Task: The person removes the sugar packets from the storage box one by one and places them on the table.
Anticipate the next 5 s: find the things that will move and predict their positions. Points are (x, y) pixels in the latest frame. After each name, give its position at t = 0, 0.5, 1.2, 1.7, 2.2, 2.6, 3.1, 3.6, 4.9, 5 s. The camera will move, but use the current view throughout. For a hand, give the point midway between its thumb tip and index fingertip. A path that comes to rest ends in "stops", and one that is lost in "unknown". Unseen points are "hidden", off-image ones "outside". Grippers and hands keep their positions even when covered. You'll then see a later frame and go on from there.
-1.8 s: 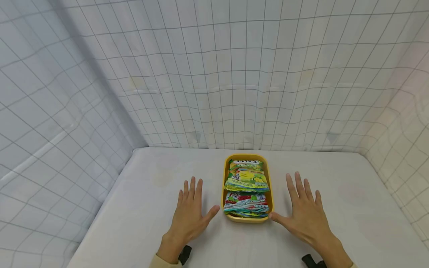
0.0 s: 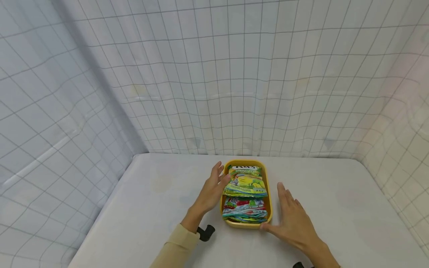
left hand: (219, 167) (224, 169) (231, 174) (233, 176) (233, 175) (235, 176) (237, 176) (236, 176) (225, 171) (223, 170)
right hand: (262, 203) (257, 206) stops

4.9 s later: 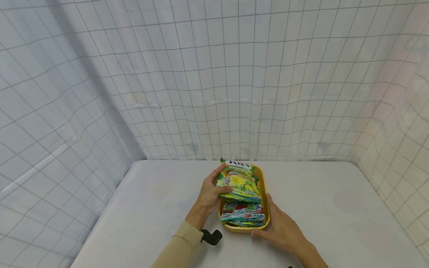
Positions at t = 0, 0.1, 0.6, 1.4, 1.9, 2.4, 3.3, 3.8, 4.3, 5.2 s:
green and yellow Fox's candy packet: (239, 181) (237, 180) (229, 175) (208, 174) (199, 179) (200, 182) (202, 188) stops
left hand: (222, 175) (220, 174) (212, 171) (191, 172) (182, 177) (185, 179) (188, 185) (189, 187) (188, 185) (181, 173)

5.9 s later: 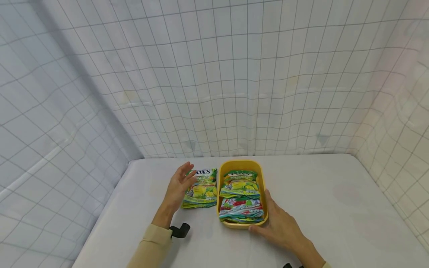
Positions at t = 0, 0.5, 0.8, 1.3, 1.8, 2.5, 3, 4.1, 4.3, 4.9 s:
left hand: (187, 169) (191, 167) (195, 164) (199, 163) (208, 167) (222, 176) (227, 178) (227, 179) (226, 179) (230, 179)

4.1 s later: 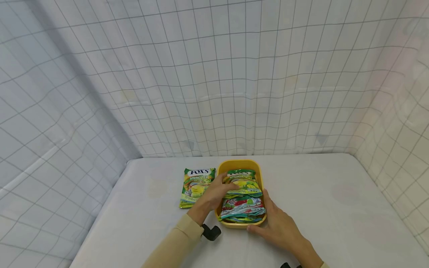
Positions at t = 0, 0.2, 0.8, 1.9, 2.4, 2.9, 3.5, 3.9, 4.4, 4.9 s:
green and yellow Fox's candy packet: (241, 183) (242, 183) (242, 184) (243, 182) (242, 182) (240, 181) (237, 180) (235, 179) (228, 173) (219, 172)
left hand: (226, 179) (224, 178) (228, 179) (226, 174) (225, 175) (223, 174) (220, 173) (217, 172) (209, 169) (200, 168)

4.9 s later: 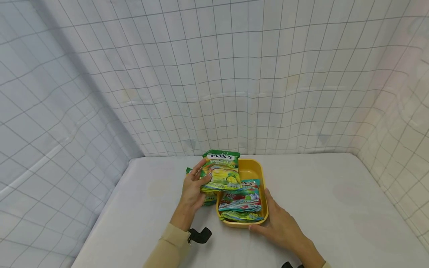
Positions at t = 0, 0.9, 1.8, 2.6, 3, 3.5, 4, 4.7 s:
green and yellow Fox's candy packet: (221, 171) (202, 174) (184, 176) (169, 180) (164, 184) (163, 188) (169, 186) (169, 186)
left hand: (202, 167) (183, 170) (165, 173) (151, 178) (147, 181) (146, 184) (151, 181) (150, 182)

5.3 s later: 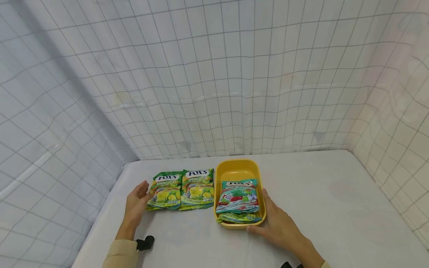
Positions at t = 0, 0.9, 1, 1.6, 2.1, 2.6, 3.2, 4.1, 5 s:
left hand: (142, 186) (152, 177) (153, 176) (165, 175) (176, 173) (183, 171) (197, 172) (210, 177) (219, 183)

